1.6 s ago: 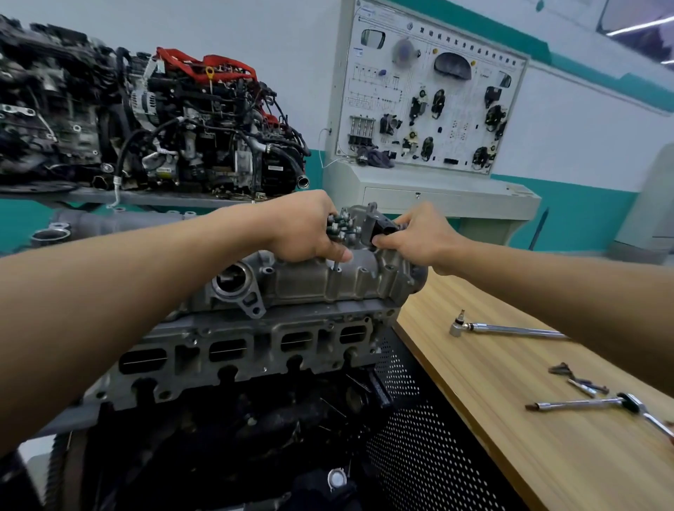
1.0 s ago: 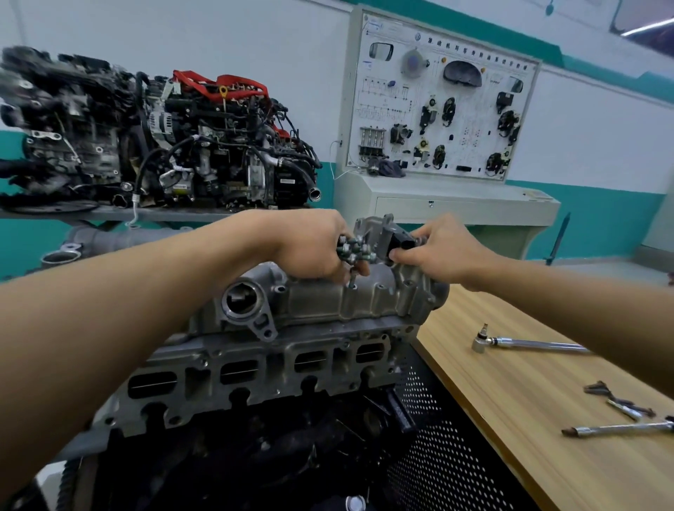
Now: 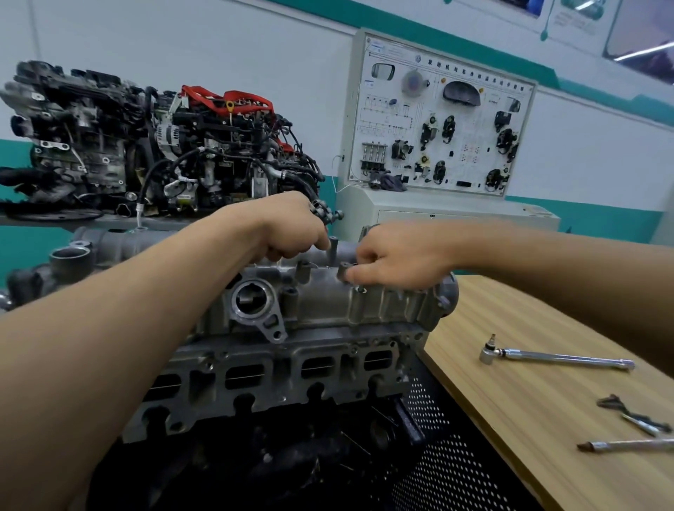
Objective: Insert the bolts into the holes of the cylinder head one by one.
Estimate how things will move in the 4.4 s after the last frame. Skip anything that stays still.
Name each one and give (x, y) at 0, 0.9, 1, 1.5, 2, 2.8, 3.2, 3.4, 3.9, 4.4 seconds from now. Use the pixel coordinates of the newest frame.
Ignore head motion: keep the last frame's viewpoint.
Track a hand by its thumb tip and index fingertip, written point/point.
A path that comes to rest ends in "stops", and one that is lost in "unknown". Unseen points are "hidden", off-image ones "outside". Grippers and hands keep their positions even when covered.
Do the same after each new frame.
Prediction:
bunch of long steel bolts: (325, 214) (282, 190) (269, 196) (250, 182) (259, 184) (254, 185) (111, 115) (55, 132) (90, 218) (90, 219)
long steel bolt: hidden hidden hidden hidden hidden hidden (135, 112) (108, 107) (142, 206) (142, 227)
left hand: (323, 244)/(316, 246) (287, 211)/(295, 225) (276, 212)/(292, 224) (266, 198)/(283, 206) (270, 204)/(284, 211) (271, 218)/(273, 219) (149, 156)/(129, 148) (100, 157)/(79, 168) (123, 215)/(87, 238) (112, 216)/(79, 240)
right hand: (338, 272)/(379, 281) (345, 267)/(374, 286) (342, 264)/(387, 282) (344, 275)/(382, 278) (337, 266)/(394, 271) (291, 191)/(347, 224) (137, 107)/(139, 123) (129, 81)/(127, 99) (138, 175)/(143, 181) (137, 212)/(140, 217)

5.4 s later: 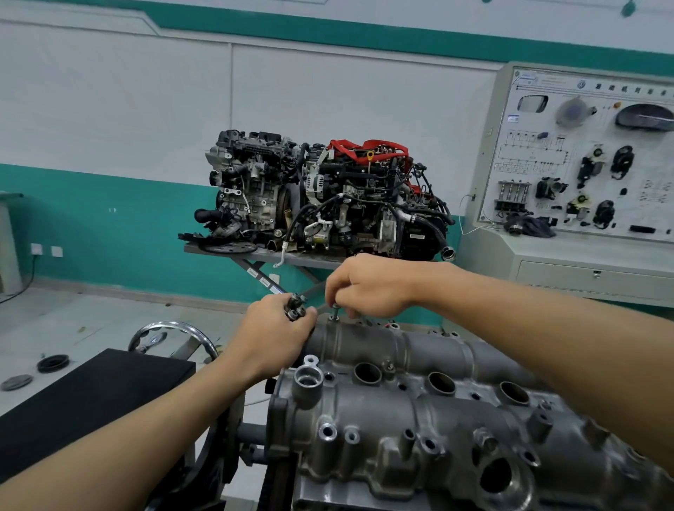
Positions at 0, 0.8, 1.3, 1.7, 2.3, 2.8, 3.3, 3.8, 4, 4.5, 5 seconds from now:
bunch of long steel bolts: (295, 308) (296, 306) (296, 305) (294, 305) (291, 307) (283, 314) stops
right hand: (336, 289)/(336, 306) (322, 305)/(341, 302) (310, 293)/(355, 304) (309, 289)/(359, 302) (305, 296)/(342, 301) (319, 305)/(325, 314) (324, 303)/(332, 316) (324, 306)/(328, 314) (321, 293)/(328, 310) (333, 304)/(329, 307) (331, 303)/(330, 309)

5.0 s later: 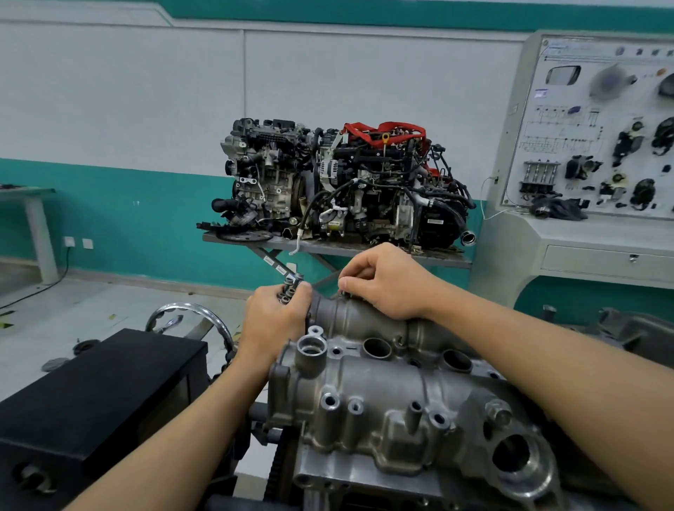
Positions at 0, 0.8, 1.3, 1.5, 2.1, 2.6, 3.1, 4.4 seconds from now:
bunch of long steel bolts: (289, 291) (287, 294) (287, 294) (286, 294) (286, 295) (286, 296) (286, 294) (312, 294)
left hand: (308, 282)/(297, 313) (306, 281)/(296, 315) (312, 280)/(299, 314) (305, 281)/(291, 315) (310, 279)/(299, 317) (307, 280)/(299, 317) (309, 279)/(301, 316) (330, 323)/(310, 334)
right hand: (338, 281)/(338, 287) (328, 278)/(360, 283) (328, 283)/(361, 285) (324, 278)/(364, 288) (318, 275)/(360, 281) (333, 288)/(352, 287) (322, 269)/(360, 281) (317, 374)/(327, 382)

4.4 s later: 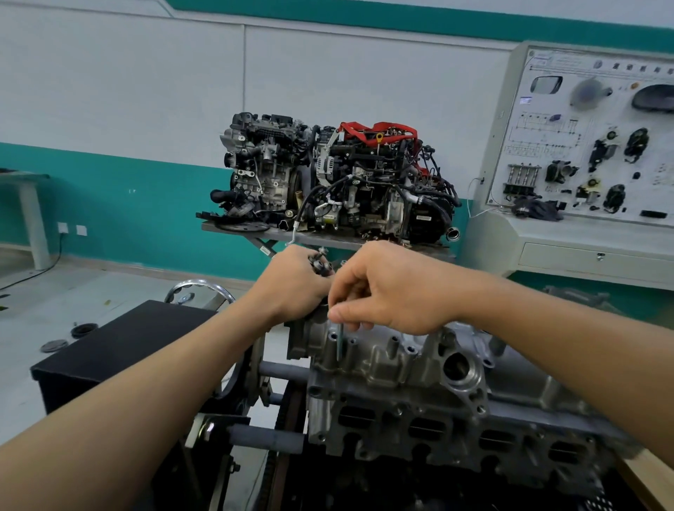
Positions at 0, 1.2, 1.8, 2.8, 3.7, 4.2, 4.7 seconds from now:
bunch of long steel bolts: (320, 263) (320, 264) (318, 262) (314, 252) (372, 236) (367, 245) (366, 246)
long steel bolt: (340, 339) hidden hidden hidden (334, 327) stops
long steel bolt: hidden hidden hidden hidden (421, 236) (401, 264) (395, 275)
left hand: (333, 286)/(319, 292) (323, 284)/(313, 292) (321, 284)/(309, 290) (337, 266)/(329, 275) (379, 264)/(373, 252) (369, 268)/(365, 260) (369, 268)/(366, 261)
right hand: (328, 312)/(333, 319) (307, 318)/(360, 328) (303, 314)/(352, 317) (318, 308)/(367, 323) (429, 220)/(429, 229) (403, 250)/(411, 261) (391, 268)/(419, 278)

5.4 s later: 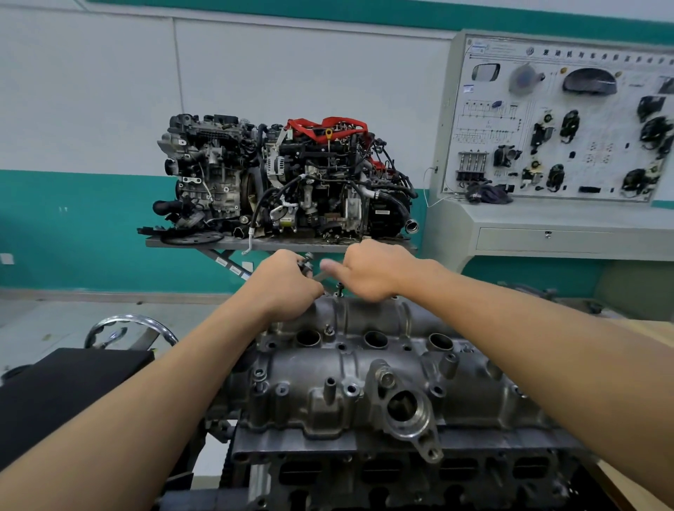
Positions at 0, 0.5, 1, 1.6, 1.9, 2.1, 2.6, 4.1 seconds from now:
bunch of long steel bolts: (306, 266) (314, 272) (317, 277) (318, 278) (314, 275) (314, 273) (311, 275) (336, 281)
long steel bolt: hidden (333, 247) (404, 282) (399, 280) (395, 295) (397, 293) (396, 291) hidden
left hand: (311, 287)/(304, 286) (337, 294)/(316, 288) (337, 298)/(318, 293) (341, 300)/(320, 297) (341, 299)/(318, 297) (339, 300)/(320, 295) (337, 300)/(314, 299) (368, 300)/(326, 298)
right hand: (319, 257)/(358, 281) (341, 224)/(348, 241) (396, 264)/(405, 275) (397, 256)/(400, 265) (384, 286)/(397, 294) (370, 271)/(416, 286) (362, 271)/(403, 283) (472, 261)/(469, 259)

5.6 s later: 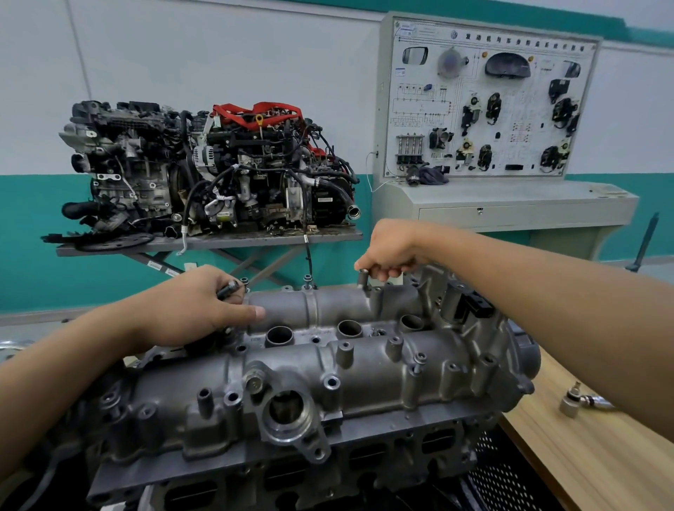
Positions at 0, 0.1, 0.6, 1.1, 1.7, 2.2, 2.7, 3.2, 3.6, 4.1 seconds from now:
bunch of long steel bolts: (229, 290) (228, 291) (226, 289) (225, 290) (166, 263) (218, 358) (231, 366) (221, 377) (218, 383) (223, 394)
long steel bolt: hidden hidden hidden hidden (181, 262) (326, 364) (339, 354) (335, 352) (329, 371) (330, 377)
left hand: (268, 313)/(215, 308) (268, 314)/(216, 306) (260, 315)/(216, 309) (261, 315)/(218, 310) (220, 285)/(185, 271) (226, 286)/(230, 308) (264, 346)/(237, 335) (221, 334)/(222, 324) (214, 359)/(218, 335) (226, 356)/(230, 367)
right hand: (359, 266)/(375, 277) (367, 268)/(376, 277) (404, 251)/(379, 276) (383, 240)/(353, 254) (185, 264)/(206, 280) (322, 329)/(330, 340) (338, 318)/(331, 335) (333, 317)/(332, 330) (323, 370)/(335, 382) (338, 372)/(316, 359)

